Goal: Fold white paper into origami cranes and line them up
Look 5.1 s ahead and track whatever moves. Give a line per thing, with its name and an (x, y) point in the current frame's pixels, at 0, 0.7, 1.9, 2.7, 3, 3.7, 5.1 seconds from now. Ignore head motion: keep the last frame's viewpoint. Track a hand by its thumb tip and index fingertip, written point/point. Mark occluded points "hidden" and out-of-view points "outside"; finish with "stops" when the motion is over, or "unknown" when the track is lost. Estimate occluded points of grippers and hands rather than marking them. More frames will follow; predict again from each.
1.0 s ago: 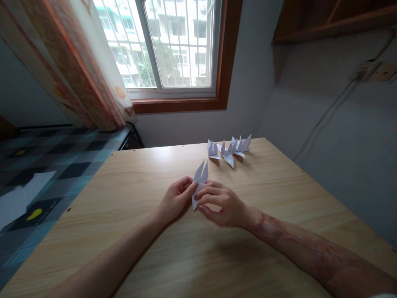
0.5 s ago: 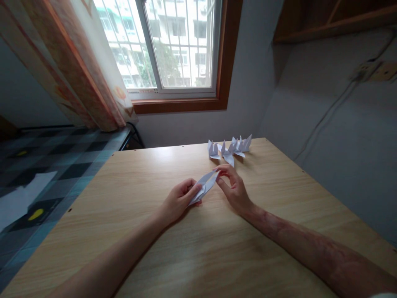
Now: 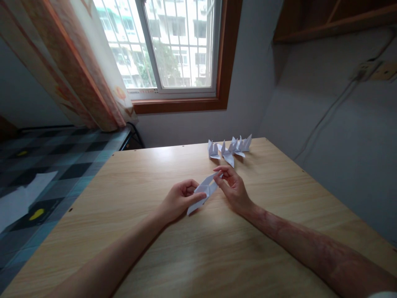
white origami crane: (205, 190) (204, 186) (204, 184) (201, 179) (201, 177) (207, 176) (200, 182)
left hand: (208, 195)/(202, 195) (204, 192)/(202, 196) (206, 191)/(203, 196) (199, 181)/(200, 190) (200, 186)/(203, 186) (202, 186)/(204, 189) (198, 183)/(200, 185)
right hand: (214, 177)/(214, 172) (217, 178)/(217, 174) (215, 177)/(219, 176) (213, 179)/(214, 176) (200, 196)/(202, 189) (208, 184)/(209, 187) (213, 185)/(207, 171)

